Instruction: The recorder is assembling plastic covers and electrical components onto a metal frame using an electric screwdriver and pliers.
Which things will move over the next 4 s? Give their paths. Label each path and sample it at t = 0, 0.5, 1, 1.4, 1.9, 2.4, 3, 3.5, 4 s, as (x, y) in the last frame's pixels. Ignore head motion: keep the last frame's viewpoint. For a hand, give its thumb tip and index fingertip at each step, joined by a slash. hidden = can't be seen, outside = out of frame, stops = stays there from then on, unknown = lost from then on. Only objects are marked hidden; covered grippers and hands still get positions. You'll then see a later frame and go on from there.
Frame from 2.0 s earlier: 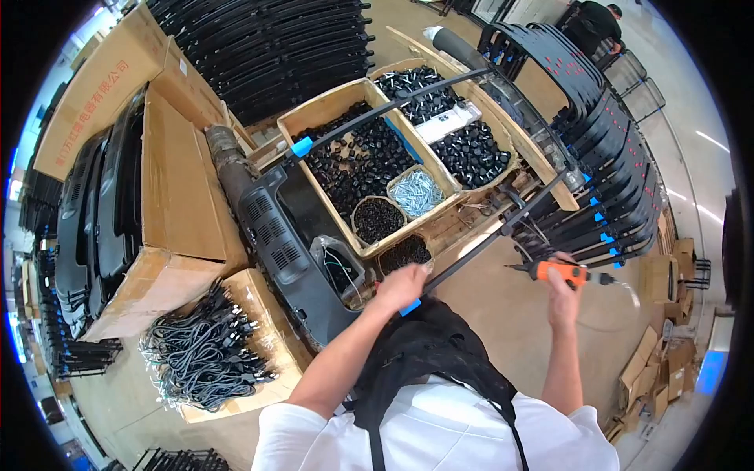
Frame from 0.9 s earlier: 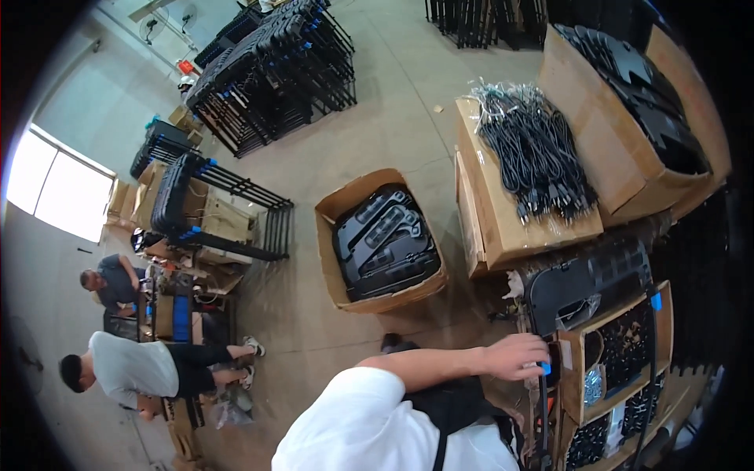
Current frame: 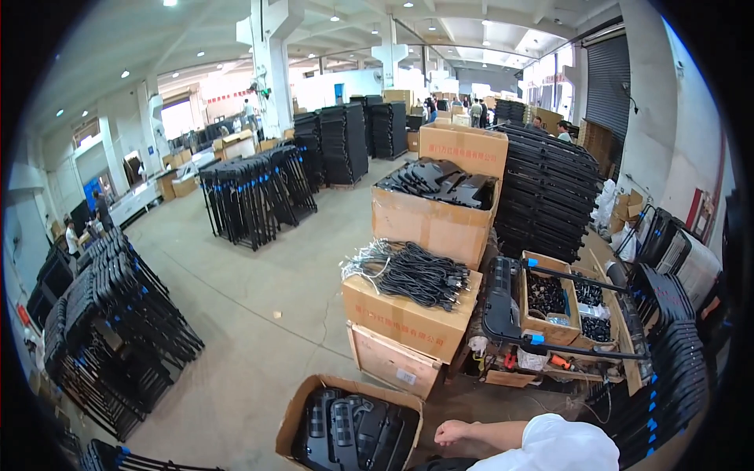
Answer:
left hand: outside outside outside outside (302, 449)/(307, 453) (272, 374)/(274, 380) (270, 430)/(272, 433) (269, 346)/(272, 350) (300, 380)/(300, 384)
right hand: (435, 442)/(437, 444) (451, 449)/(456, 453) (442, 452)/(447, 456) (428, 429)/(431, 431) (383, 380)/(383, 383) (406, 387)/(410, 391) (344, 354)/(346, 358) (381, 398)/(381, 402) (380, 416)/(379, 420)

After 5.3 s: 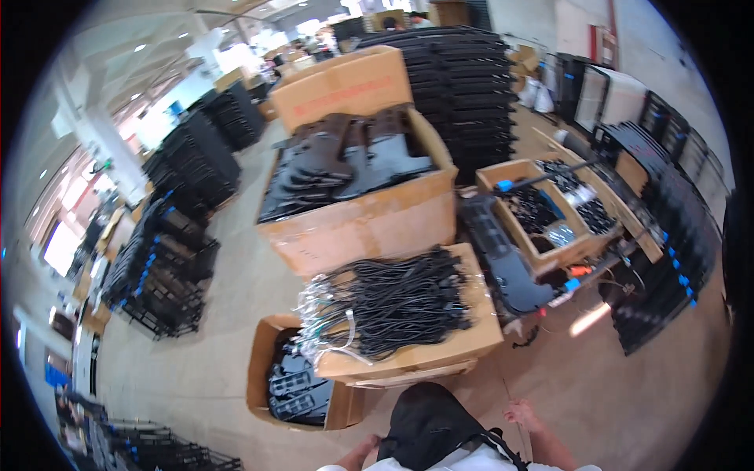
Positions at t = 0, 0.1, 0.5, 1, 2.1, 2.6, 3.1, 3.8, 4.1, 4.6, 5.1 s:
black metal frame with plastic cover: (497, 257) (497, 257) (497, 257) (486, 252) (373, 216) (454, 364) (404, 392) (400, 390) (407, 399) (522, 344) (648, 317)
left hand: (380, 434)/(385, 435) (398, 422)/(398, 420) (548, 337)/(550, 338) (549, 303)/(551, 317) (497, 346)/(496, 330) (354, 410)/(347, 404) (338, 398)/(331, 394) (372, 391)/(386, 367) (377, 385)/(389, 371) (365, 387)/(375, 376) (476, 397)/(478, 399)
right hand: (504, 403)/(502, 404) (511, 411)/(510, 412) (577, 362)/(575, 366) (553, 199)/(552, 197) (578, 71)/(574, 82) (567, 350)/(563, 342) (486, 391)/(483, 381) (476, 388)/(480, 370) (475, 389)/(481, 376) (492, 394)/(494, 382) (652, 332)/(652, 337)

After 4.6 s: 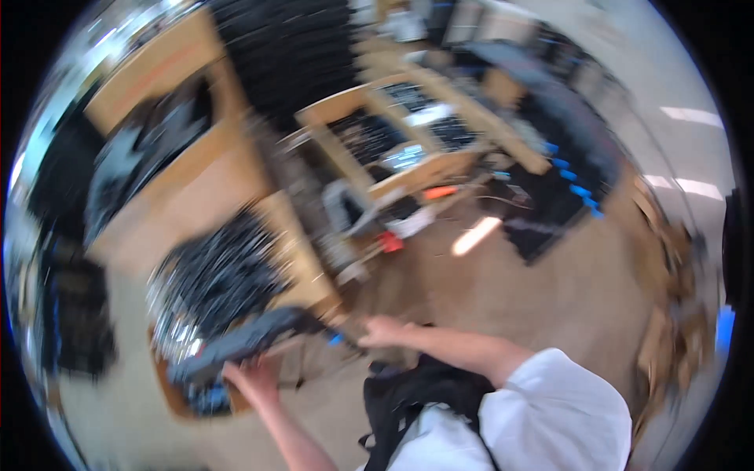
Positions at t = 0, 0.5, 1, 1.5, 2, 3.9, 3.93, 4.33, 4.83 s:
black metal frame with plastic cover: (250, 341) (526, 262) (526, 262) (526, 262) (526, 262) hidden hidden hidden hidden
black metal frame with blue clips: (583, 221) (583, 221) (593, 201) (609, 246) (592, 228) (423, 89) stops
gray pneumatic drill: hidden (481, 178) (481, 178) (481, 178) (481, 178) (483, 174) (485, 175) (551, 169) (556, 128)
left hand: (229, 364)/(242, 346) (358, 344)/(364, 345) (483, 263)/(473, 271) (619, 243)/(612, 252) (599, 238)/(592, 240) (420, 151)/(411, 150) (435, 144)/(428, 143) (546, 125)/(545, 126) (563, 116)/(563, 120)
right hand: (368, 343)/(371, 326) (559, 252)/(561, 257) (611, 193)/(608, 199) (600, 279)/(589, 279) (566, 277)/(555, 274) (493, 180)/(496, 175) (495, 181)/(498, 178) (560, 171)/(558, 172) (562, 131)/(566, 138)

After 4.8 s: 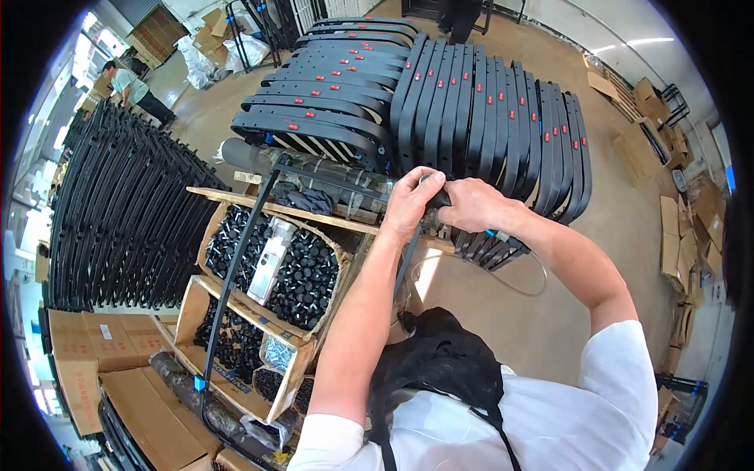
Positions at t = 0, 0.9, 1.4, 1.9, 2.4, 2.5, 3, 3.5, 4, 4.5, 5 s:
gray pneumatic drill: (437, 195) (441, 200) (383, 171) (252, 141) (259, 140) (258, 140) (263, 143) (259, 144) (196, 267) (200, 282) (204, 281)
left hand: (440, 176)/(443, 178) (442, 182)/(446, 183) (376, 158)/(381, 158) (235, 127)/(244, 127) (240, 126)/(249, 126) (240, 126)/(249, 126) (245, 130)/(253, 130) (239, 131)/(246, 131) (175, 259)/(182, 256) (179, 279)/(186, 274) (181, 279)/(188, 274)
right hand: (447, 213)/(462, 211) (450, 225)/(459, 224) (379, 201)/(395, 200) (249, 156)/(262, 154) (256, 153)/(270, 151) (257, 153)/(270, 151) (264, 158)/(278, 156) (260, 157)/(269, 154) (198, 280)/(211, 271) (203, 297)/(215, 285) (212, 295)/(220, 291)

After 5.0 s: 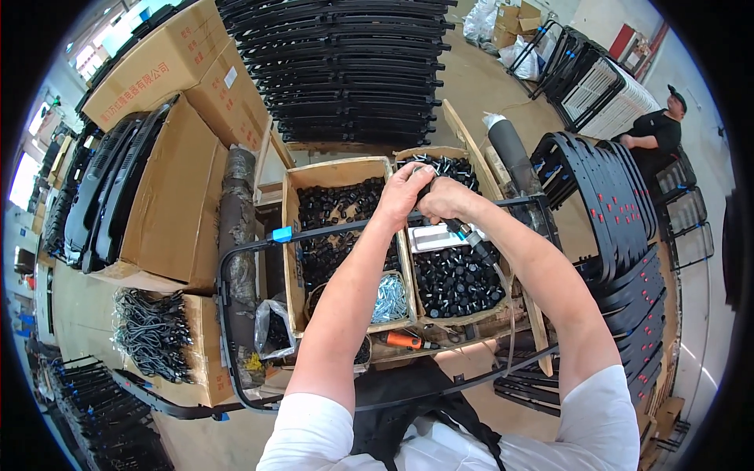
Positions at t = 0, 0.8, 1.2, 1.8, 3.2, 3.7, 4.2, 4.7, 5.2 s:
gray pneumatic drill: (426, 191) (481, 396) (471, 403) (470, 405) (474, 401) (317, 326) (302, 300) (304, 297) (308, 287)
left hand: (430, 169)/(434, 173) (492, 390)/(491, 385) (483, 394)/(483, 391) (482, 397)/(482, 394) (481, 402)/(476, 393) (320, 305)/(327, 310) (294, 275)/(296, 281) (296, 273)/(294, 277) (304, 273)/(297, 282)
right hand: (424, 211)/(431, 217) (470, 413)/(486, 411) (463, 421)/(476, 419) (463, 424)/(474, 417) (454, 418)/(462, 396) (336, 356)/(331, 324) (311, 316)/(306, 290) (313, 315)/(309, 287) (309, 312)/(307, 273)

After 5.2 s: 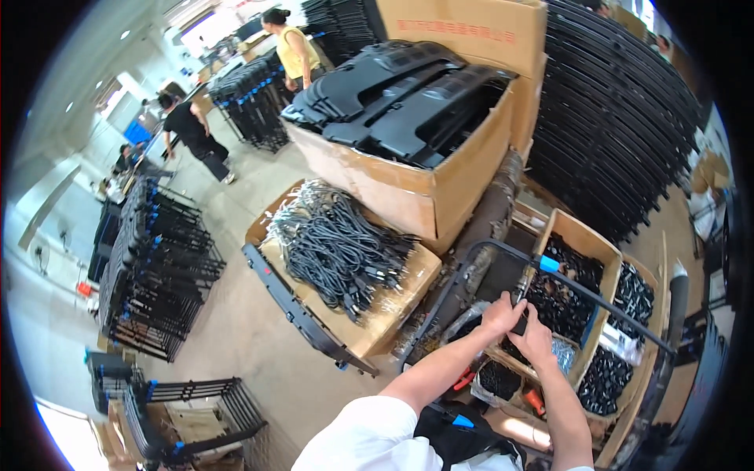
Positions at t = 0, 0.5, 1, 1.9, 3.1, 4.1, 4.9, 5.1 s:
gray pneumatic drill: (520, 314) (519, 308) (510, 318) (515, 327) (524, 316) (521, 320) (443, 441) (422, 449)
left hand: (525, 301)/(506, 302) (527, 297)/(506, 296) (520, 304)/(498, 296) (524, 314)/(505, 308) (533, 307)/(514, 297) (532, 310)/(512, 301) (452, 436)/(447, 434) (429, 440)/(427, 441)
right hand: (509, 335)/(530, 304) (512, 332)/(523, 306) (504, 339)/(517, 318) (510, 350)/(524, 329) (518, 341)/(538, 312) (518, 344)/(530, 322) (440, 467)/(458, 445) outside/(434, 451)

